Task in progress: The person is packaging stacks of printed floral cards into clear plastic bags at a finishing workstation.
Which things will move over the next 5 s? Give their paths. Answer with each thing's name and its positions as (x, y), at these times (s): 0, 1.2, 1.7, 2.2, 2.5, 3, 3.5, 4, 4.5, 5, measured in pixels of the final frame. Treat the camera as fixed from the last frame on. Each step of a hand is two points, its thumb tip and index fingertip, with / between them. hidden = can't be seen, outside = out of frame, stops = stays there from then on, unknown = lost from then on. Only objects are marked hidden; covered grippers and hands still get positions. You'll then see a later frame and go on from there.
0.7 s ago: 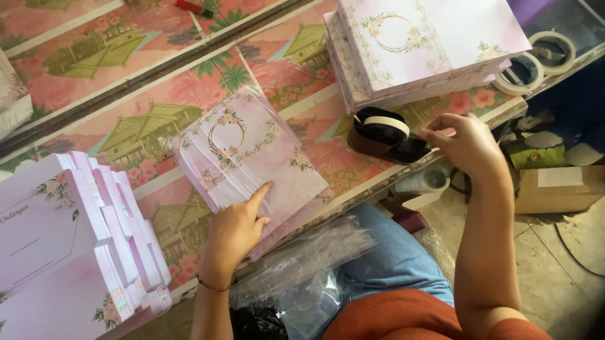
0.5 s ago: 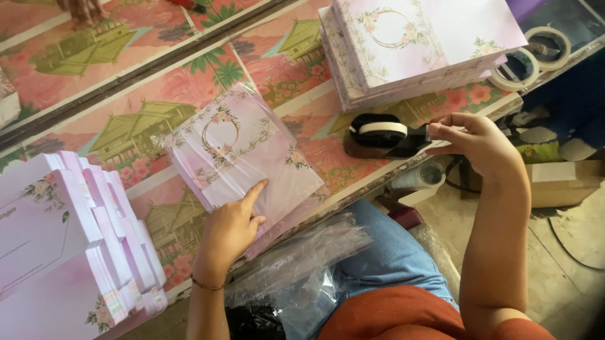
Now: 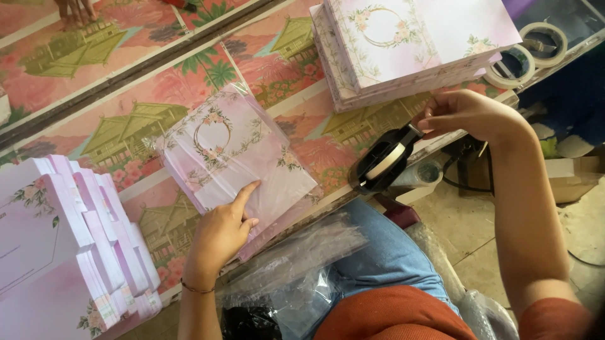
stack of pink floral cards in clear plastic bag: (236, 167) (232, 165) (229, 169) (224, 174) (229, 170) (234, 170) (225, 175) (233, 170) (257, 227) (256, 247)
black tape dispenser: (386, 161) (376, 168) stops
left hand: (255, 222)/(257, 182) (259, 222)/(243, 200) (256, 225)/(230, 190) (224, 214)/(202, 189) (263, 238)/(209, 207) (262, 236)/(200, 209) (256, 231)/(188, 210) (212, 238)/(197, 219) (206, 306)/(198, 287) (207, 309)/(212, 302)
right hand: (422, 127)/(424, 128) (439, 102)/(442, 102) (263, 232)/(261, 227) (256, 225)/(255, 217) (259, 221)/(255, 211) (229, 180)/(209, 159) (291, 161)/(293, 146) (294, 175)/(304, 171) (324, 239)/(325, 230) (321, 267)/(304, 237)

